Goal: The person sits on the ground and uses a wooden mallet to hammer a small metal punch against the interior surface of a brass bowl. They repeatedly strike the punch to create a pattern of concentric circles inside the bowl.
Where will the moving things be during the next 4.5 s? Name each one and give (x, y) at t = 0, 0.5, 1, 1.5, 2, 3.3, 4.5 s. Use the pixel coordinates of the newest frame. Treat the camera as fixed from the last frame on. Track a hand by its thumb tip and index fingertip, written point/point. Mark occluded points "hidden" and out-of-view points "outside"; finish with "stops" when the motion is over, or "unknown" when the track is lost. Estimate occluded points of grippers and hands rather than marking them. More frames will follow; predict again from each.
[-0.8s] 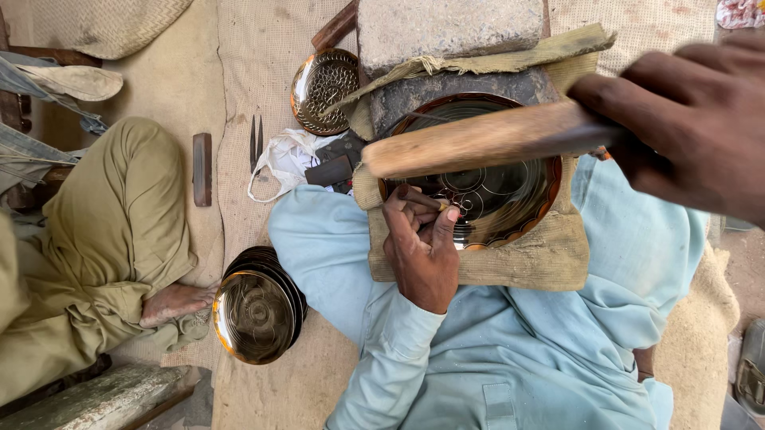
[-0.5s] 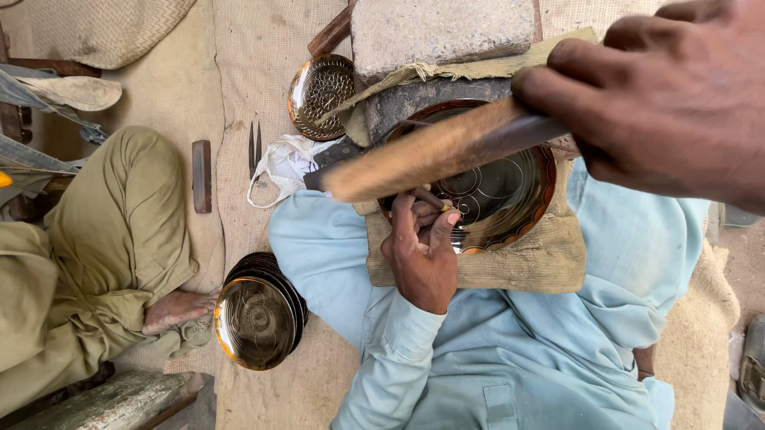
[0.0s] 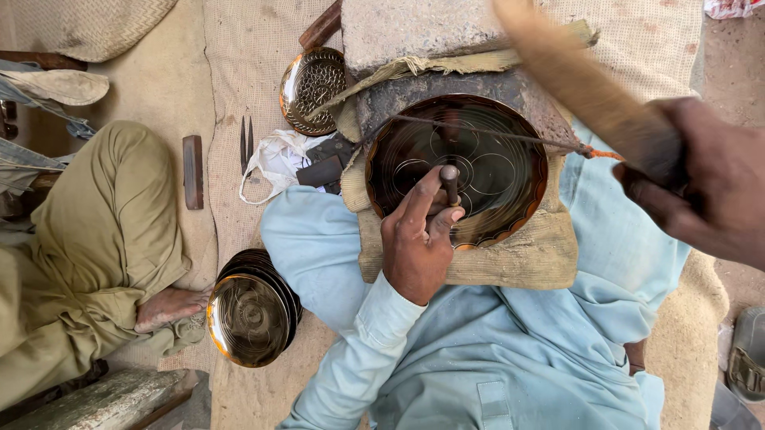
wooden mallet: (588, 91) (596, 212) (617, 243) (632, 204) (583, 82) (562, 145) (683, 71)
small metal punch: (451, 186) (491, 196) (524, 213) (522, 201) (465, 173) (461, 188) (490, 172)
left hand: (458, 207)/(449, 166) (473, 214)/(504, 175) (483, 219)/(540, 195) (475, 214)/(524, 183) (458, 202)/(458, 156) (464, 200)/(455, 153) (468, 195)/(490, 149)
right hand: (636, 179)/(651, 120) (638, 261)/(647, 217) (615, 291)/(646, 264) (649, 238)/(670, 220) (624, 145)/(638, 89) (681, 152)/(656, 105) (642, 160)/(697, 123)

